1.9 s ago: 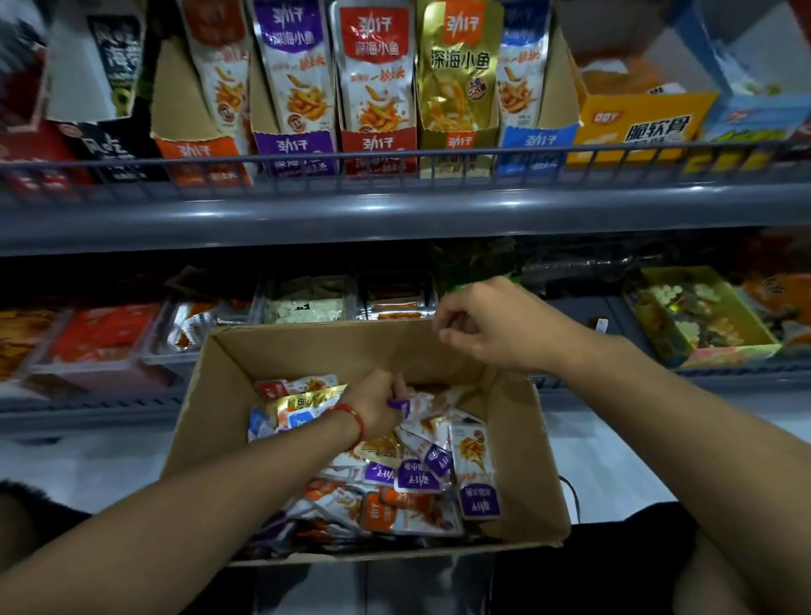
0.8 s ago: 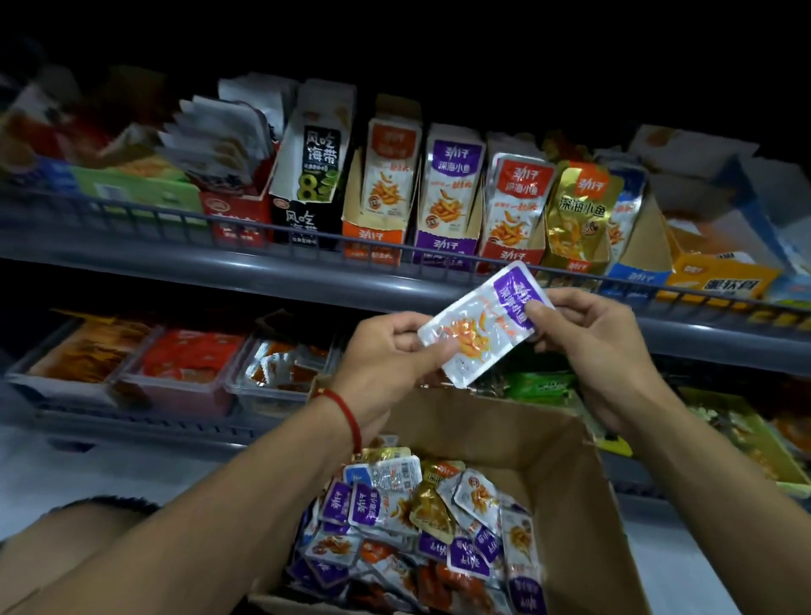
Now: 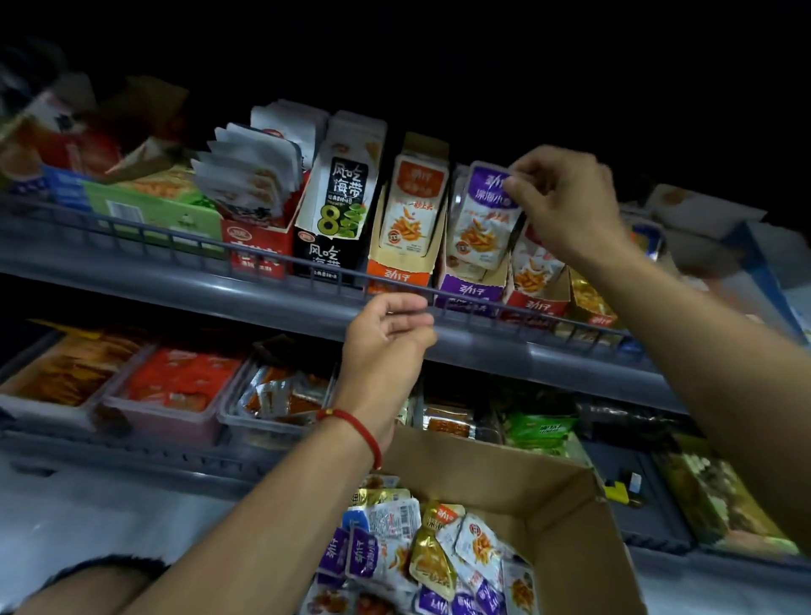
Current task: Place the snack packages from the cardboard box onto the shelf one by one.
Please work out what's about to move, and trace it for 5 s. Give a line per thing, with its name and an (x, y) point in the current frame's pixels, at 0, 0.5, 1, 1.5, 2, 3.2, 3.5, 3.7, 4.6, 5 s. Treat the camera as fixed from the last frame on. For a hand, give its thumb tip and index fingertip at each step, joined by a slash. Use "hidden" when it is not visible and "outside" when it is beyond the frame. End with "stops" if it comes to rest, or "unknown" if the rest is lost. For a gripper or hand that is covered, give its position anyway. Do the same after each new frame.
purple and white snack packet: (485, 218) (475, 235) (473, 232) (468, 222) (468, 222) (468, 222) (468, 222) hidden hidden hidden
purple and white snack packet: hidden hidden hidden hidden hidden (567, 257) (501, 220) (482, 234) stops
left hand: (431, 331)/(426, 302) (430, 334)/(428, 306) (431, 347)/(433, 322) (471, 517)/(484, 511) (470, 554)/(480, 527) (445, 363)/(442, 347) (420, 351)/(419, 328) (416, 349)/(413, 323) (426, 379)/(428, 357) (406, 481)/(404, 482)
right hand: (510, 176)/(511, 169) (500, 194)/(506, 178) (503, 188)/(505, 166) (552, 460)/(529, 442) (555, 457)/(540, 444) (624, 239)/(609, 246) (531, 180)/(531, 168) (499, 199)/(501, 183) (506, 236)/(500, 224) (509, 463)/(492, 454)

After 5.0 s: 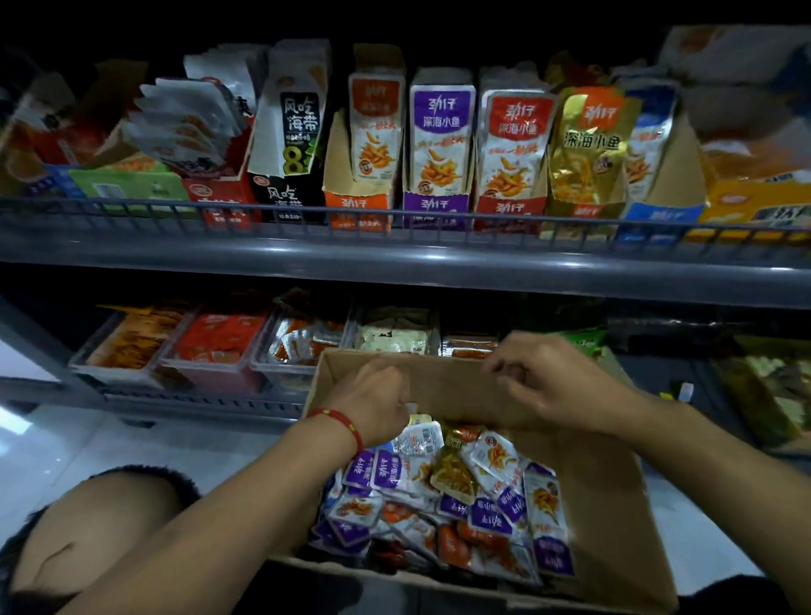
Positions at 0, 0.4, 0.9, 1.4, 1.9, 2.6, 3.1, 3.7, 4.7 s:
gold snack packet: (454, 465) (454, 465) (450, 465) (471, 376) (509, 314) (587, 151) (585, 152) (591, 149) (591, 149)
red and white snack packet: (384, 409) (384, 409) (384, 409) (384, 409) (384, 409) (384, 409) (384, 409) (401, 411) (451, 392)
left hand: (404, 402)/(403, 404) (429, 472)/(408, 460) (435, 460)/(436, 453) (432, 361)/(435, 352) (458, 324)/(456, 311) (433, 309)/(430, 295) (434, 331)/(434, 313) (392, 436)/(393, 420) (429, 388)/(410, 365)
right hand: (498, 377)/(481, 370) (493, 421)/(487, 420) (498, 413)/(492, 415) (506, 352)/(498, 357) (558, 299)/(544, 299) (608, 121)/(612, 105) (606, 130)/(624, 85) (521, 375)/(512, 370) (473, 409)/(475, 418)

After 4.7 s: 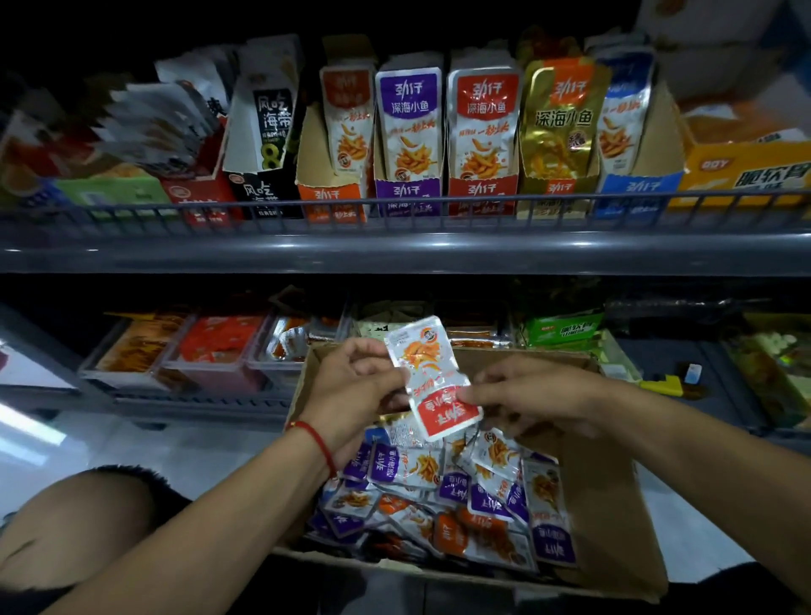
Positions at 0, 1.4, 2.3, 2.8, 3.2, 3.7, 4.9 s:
red and white snack packet: (432, 378) (491, 103) (482, 129) stops
blue and white snack packet: (395, 431) (395, 431) (395, 431) (395, 431) (419, 435) (464, 376) (638, 104)
left hand: (411, 375)/(392, 353) (371, 266)/(380, 260) (399, 321)/(402, 306) (396, 436)/(407, 416) (398, 427)/(414, 426) (432, 366)/(443, 329) (454, 358)/(469, 336)
right hand: (456, 394)/(460, 404) (500, 45)/(508, 35) (456, 221)/(449, 206) (485, 367)/(476, 361) (488, 375)/(479, 372) (487, 341)/(481, 346) (673, 40)/(671, 33)

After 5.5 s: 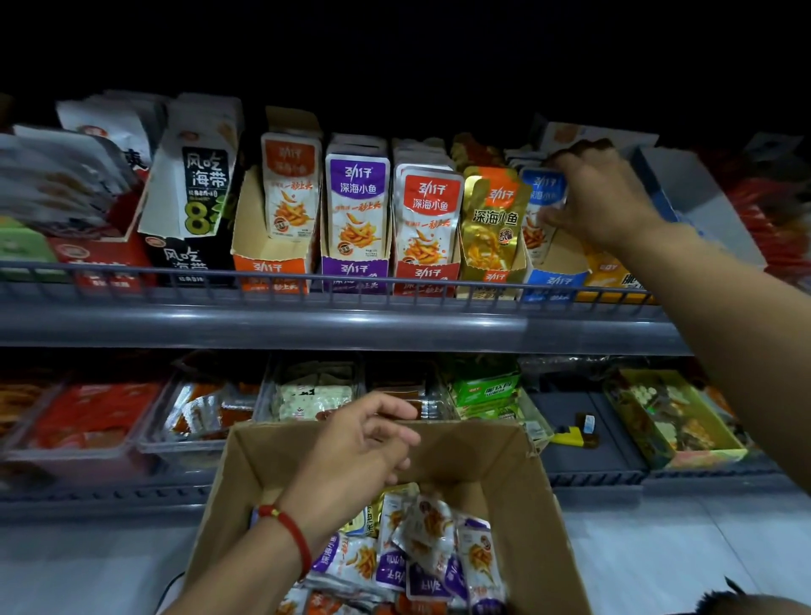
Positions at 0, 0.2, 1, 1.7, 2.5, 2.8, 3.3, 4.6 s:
purple and white snack packet: (431, 525) (431, 525) (431, 525) (413, 513) (394, 317) (373, 170) (357, 207) (358, 206)
left hand: (400, 446)/(415, 419) (400, 446)/(412, 420) (403, 550)/(406, 538) (392, 510)/(394, 496) (323, 357)/(343, 343) (287, 371)/(305, 355) (280, 368)/(299, 352) (417, 549)/(416, 525)
right hand: (545, 213)/(555, 161) (545, 214)/(558, 161) (480, 412)/(470, 401) (472, 439)/(466, 436) (447, 291)/(443, 293) (399, 124)/(404, 111) (358, 171)/(366, 151) (465, 444)/(458, 436)

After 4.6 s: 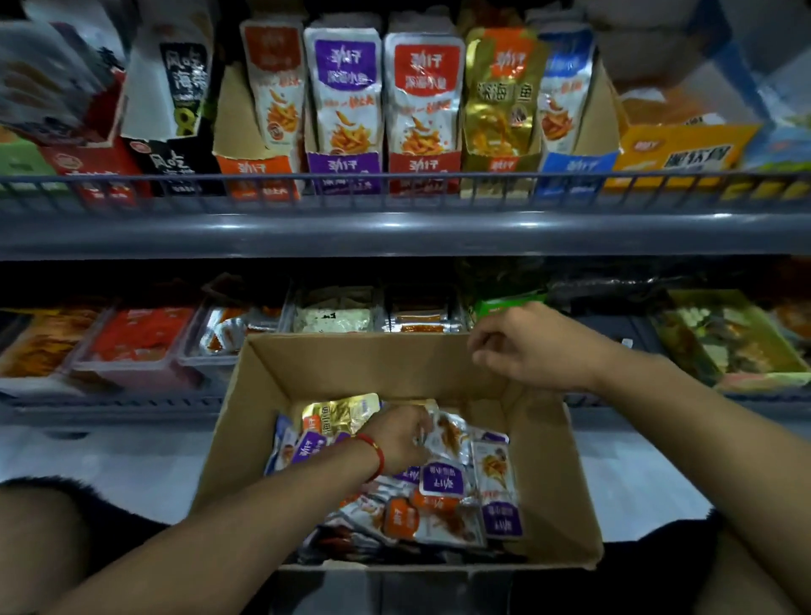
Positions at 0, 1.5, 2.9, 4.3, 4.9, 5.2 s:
purple and white snack packet: (495, 489) (402, 166) (340, 101) stops
purple and white snack packet: hidden (419, 445) (419, 445) (435, 346) (391, 232) (336, 12)
left hand: (429, 454)/(430, 434) (317, 238)/(345, 236) (362, 344)/(370, 339) (418, 353)/(417, 342) (335, 250)/(356, 250) (264, 218)/(266, 209)
right hand: (471, 353)/(465, 347) (431, 97)/(428, 112) (378, 139)/(387, 131) (474, 333)/(481, 328) (463, 207)/(459, 221) outside

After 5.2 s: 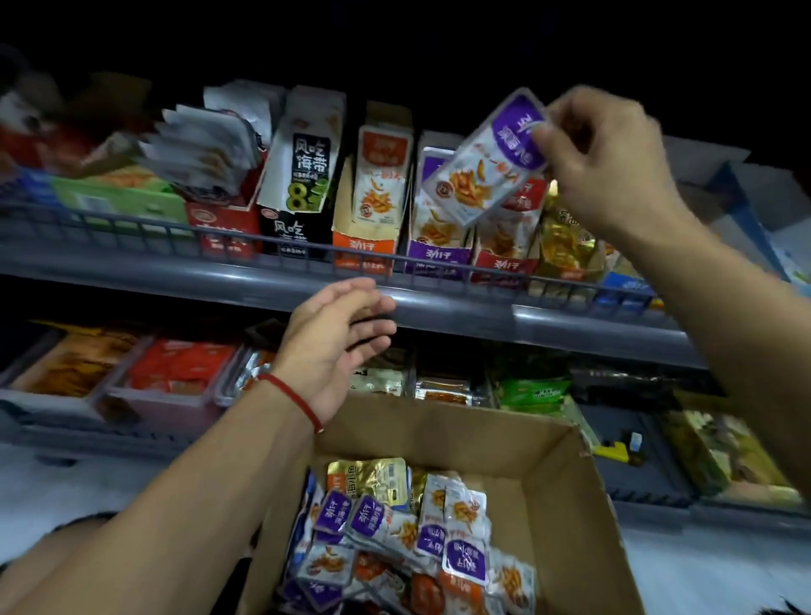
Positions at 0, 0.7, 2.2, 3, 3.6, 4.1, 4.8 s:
purple and white snack packet: (488, 158) (443, 200) (439, 191) (439, 191) (439, 191) (439, 191) hidden
purple and white snack packet: (465, 535) (465, 535) (481, 536) (507, 381) (479, 329) (459, 177) (441, 203)
left hand: (376, 292)/(375, 283) (354, 292)/(351, 275) (470, 533)/(480, 523) (504, 428)/(493, 401) (449, 347)/(452, 340) (383, 302)/(398, 282) (380, 309)/(397, 288)
right hand: (541, 120)/(540, 129) (461, 168)/(469, 129) (528, 432)/(525, 427) (511, 407)/(505, 393) (521, 302)/(516, 311) (491, 133)/(486, 138) (457, 176)/(460, 139)

